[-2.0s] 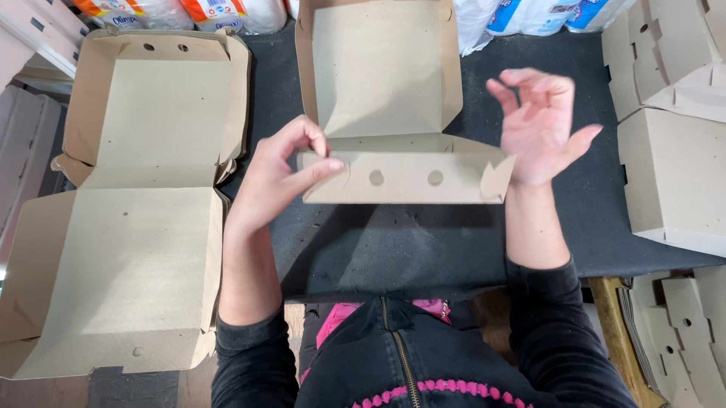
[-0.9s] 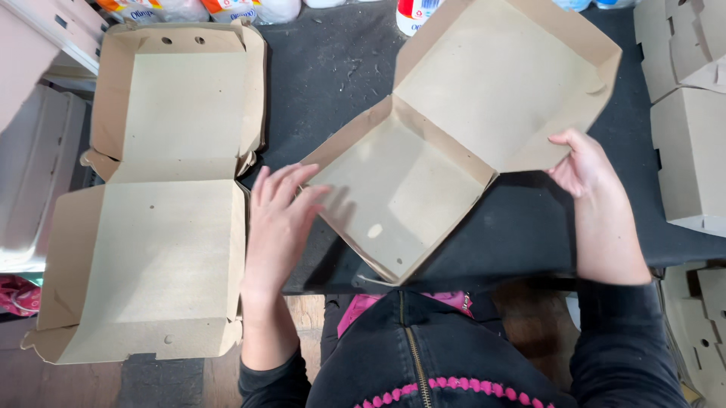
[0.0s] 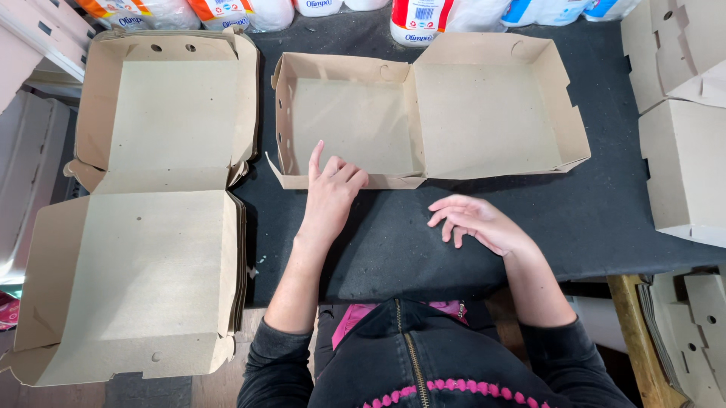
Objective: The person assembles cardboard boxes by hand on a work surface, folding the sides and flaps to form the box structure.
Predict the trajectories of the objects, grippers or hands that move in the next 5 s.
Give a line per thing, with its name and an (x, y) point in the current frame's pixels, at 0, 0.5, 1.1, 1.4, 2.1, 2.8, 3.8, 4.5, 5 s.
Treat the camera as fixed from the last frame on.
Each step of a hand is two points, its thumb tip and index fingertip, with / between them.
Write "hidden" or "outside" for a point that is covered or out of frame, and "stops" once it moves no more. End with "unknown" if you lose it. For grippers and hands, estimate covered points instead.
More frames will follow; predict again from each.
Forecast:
brown cardboard box: (415, 120) (412, 118) (414, 114) (417, 118) (367, 125) (367, 118) (361, 119) (370, 119) (370, 52)
left hand: (361, 180)/(360, 187) (359, 176)/(358, 186) (358, 176)/(355, 184) (356, 174)/(353, 181) (402, 203)/(401, 193) (412, 176)/(424, 168) (437, 103)/(437, 105) (424, 25)/(404, 45) outside
right hand: (451, 213)/(431, 205) (409, 188)/(404, 174) (422, 175)/(417, 173) (462, 182)/(459, 172) (453, 179)/(447, 175) (513, 149)/(499, 156) (543, 144)/(519, 160) (500, 180)/(503, 164) (524, 160)/(529, 145)

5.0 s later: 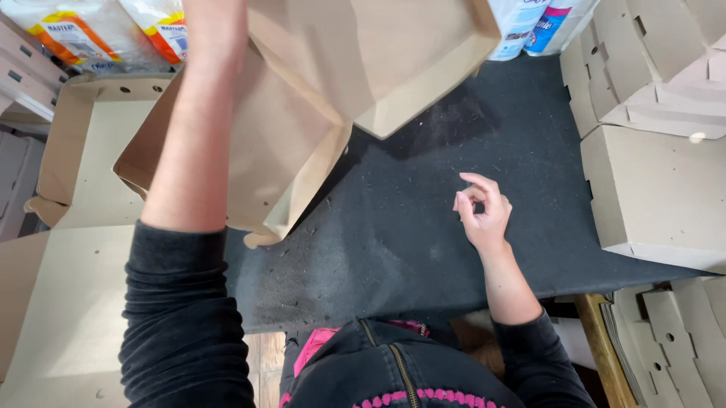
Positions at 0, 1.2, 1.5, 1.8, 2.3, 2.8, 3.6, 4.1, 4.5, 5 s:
brown cardboard box: (301, 96) (318, 140) (320, 139) (323, 135) (324, 141) (352, 151) (357, 154) (372, 166) (362, 169) (312, 201)
left hand: outside/(284, 2) (278, 204)/(270, 181) (331, 190)/(337, 189) (343, 178)/(341, 185) (337, 194)/(337, 193) (256, 207)/(254, 208) (213, 205)/(229, 206) (240, 214)/(236, 197) (230, 217)/(224, 196) (170, 285)/(165, 261)
right hand: (460, 189)/(463, 175) (404, 184)/(405, 179) (410, 180)/(410, 176) (407, 182)/(409, 177) (419, 186)/(421, 182) (449, 185)/(451, 180) (344, 215)/(319, 211) (386, 255)/(374, 235) (462, 209)/(462, 206) (447, 211)/(440, 202)

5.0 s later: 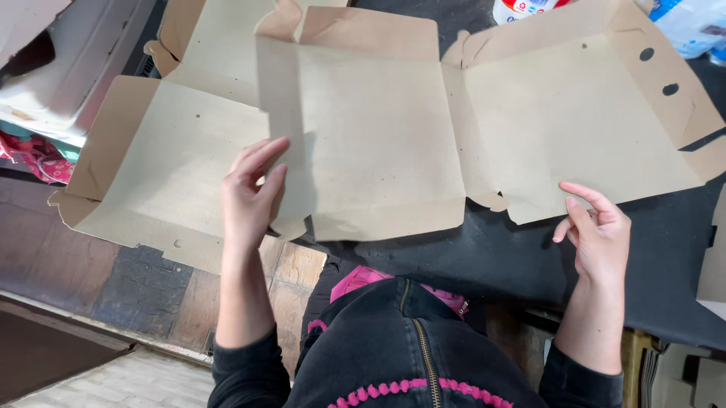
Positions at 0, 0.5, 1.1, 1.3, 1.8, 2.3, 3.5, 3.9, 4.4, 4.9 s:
brown cardboard box: (463, 131) (218, 94) (175, 92) (179, 90) (181, 88) (189, 97) (246, 80) stops
brown cardboard box: (715, 266) (715, 266) (715, 266) (715, 266) (715, 266) (715, 266) (715, 266) (715, 266) outside outside
left hand: (280, 168)/(282, 143) (116, 284)/(92, 268) (137, 264)/(140, 250) (146, 256)/(149, 244) (41, 205)/(32, 200) (60, 211)/(25, 197) (531, 284)/(546, 286) (535, 287)/(547, 293) (532, 286)/(540, 293) (530, 284)/(540, 291)
right hand: (567, 197)/(561, 184) (382, 89)/(370, 79) (313, 63)/(307, 53) (323, 63)/(315, 51) (236, 156)/(225, 118) (251, 169)/(242, 133) (693, 301)/(695, 289) outside outside outside

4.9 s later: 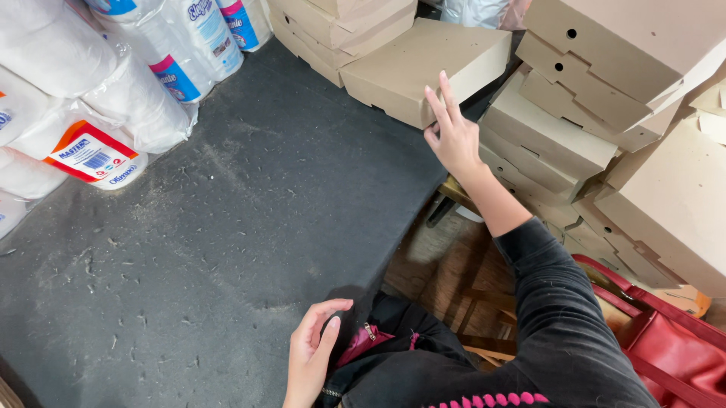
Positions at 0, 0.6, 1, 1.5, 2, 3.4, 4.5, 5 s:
brown cardboard box: (425, 70) (301, 148) (137, 243) (132, 272) (129, 268) (92, 278) (90, 289) (94, 292)
left hand: (336, 318)/(349, 306) (261, 330)/(251, 308) (210, 343)/(163, 332) (179, 311)/(118, 304) (174, 303)/(118, 290) (32, 395)/outside outside/(22, 395) (3, 389)/(32, 394)
right hand: (438, 123)/(427, 93) (380, 177)/(368, 143) (215, 236)/(191, 175) (206, 235)/(175, 181) (212, 215)/(185, 189) (169, 213)/(186, 219) (172, 237)/(186, 212) (188, 236)/(193, 215)

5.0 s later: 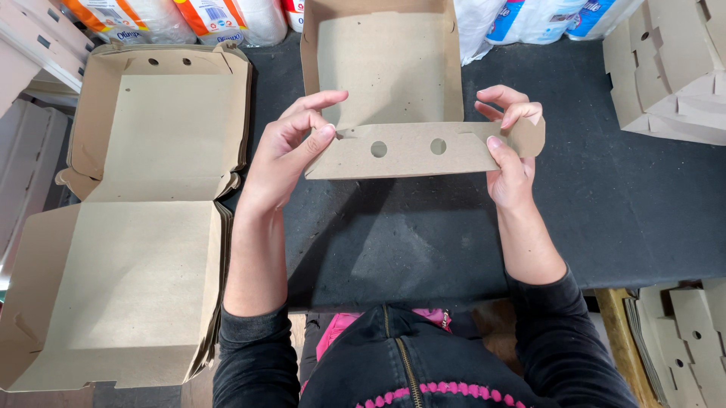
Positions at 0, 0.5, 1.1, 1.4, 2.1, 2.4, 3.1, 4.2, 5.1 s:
brown cardboard box: (392, 118) (393, 123) (389, 157) (402, 153) (409, 135) (406, 137) (404, 137) (348, 148) (344, 151)
left hand: (331, 127)/(331, 145) (323, 140)/(317, 148) (336, 283)/(337, 284) (318, 262)/(321, 263) (372, 201)/(367, 199) (373, 185)/(360, 190) (373, 187)/(360, 190) (309, 197)/(296, 205) (404, 209)/(410, 199)
right hand: (489, 138)/(508, 127) (499, 154)/(506, 124) (466, 90)/(459, 94) (505, 115)/(500, 106) (483, 202)/(473, 195) (420, 224)/(406, 217) (396, 197)/(395, 197) (437, 196)/(430, 193) (497, 175)/(492, 175)

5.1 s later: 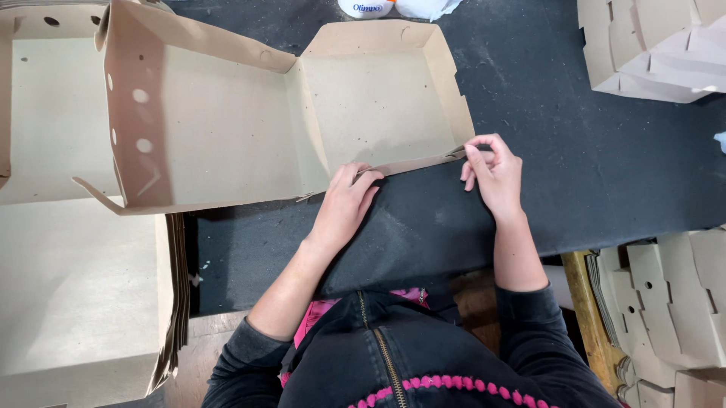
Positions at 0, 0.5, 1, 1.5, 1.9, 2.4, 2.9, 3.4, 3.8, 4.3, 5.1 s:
brown cardboard box: (304, 127) (309, 127) (309, 118) (313, 126) (332, 111) (331, 96) (328, 77) (329, 88) (325, 87) (328, 86) (364, 101)
left hand: (375, 188)/(380, 176) (379, 191)/(383, 175) (405, 124)/(384, 134) (364, 39)/(346, 47) outside unknown
right hand: (472, 146)/(466, 146) (474, 147)/(460, 155) (497, 147)/(479, 158) (507, 161)/(487, 165) (504, 162)/(486, 164) (500, 161)/(480, 157) (361, 216)/(358, 165) (425, 147)/(428, 140) (416, 147)/(420, 139) (416, 147)/(420, 141) (474, 153)/(480, 149)

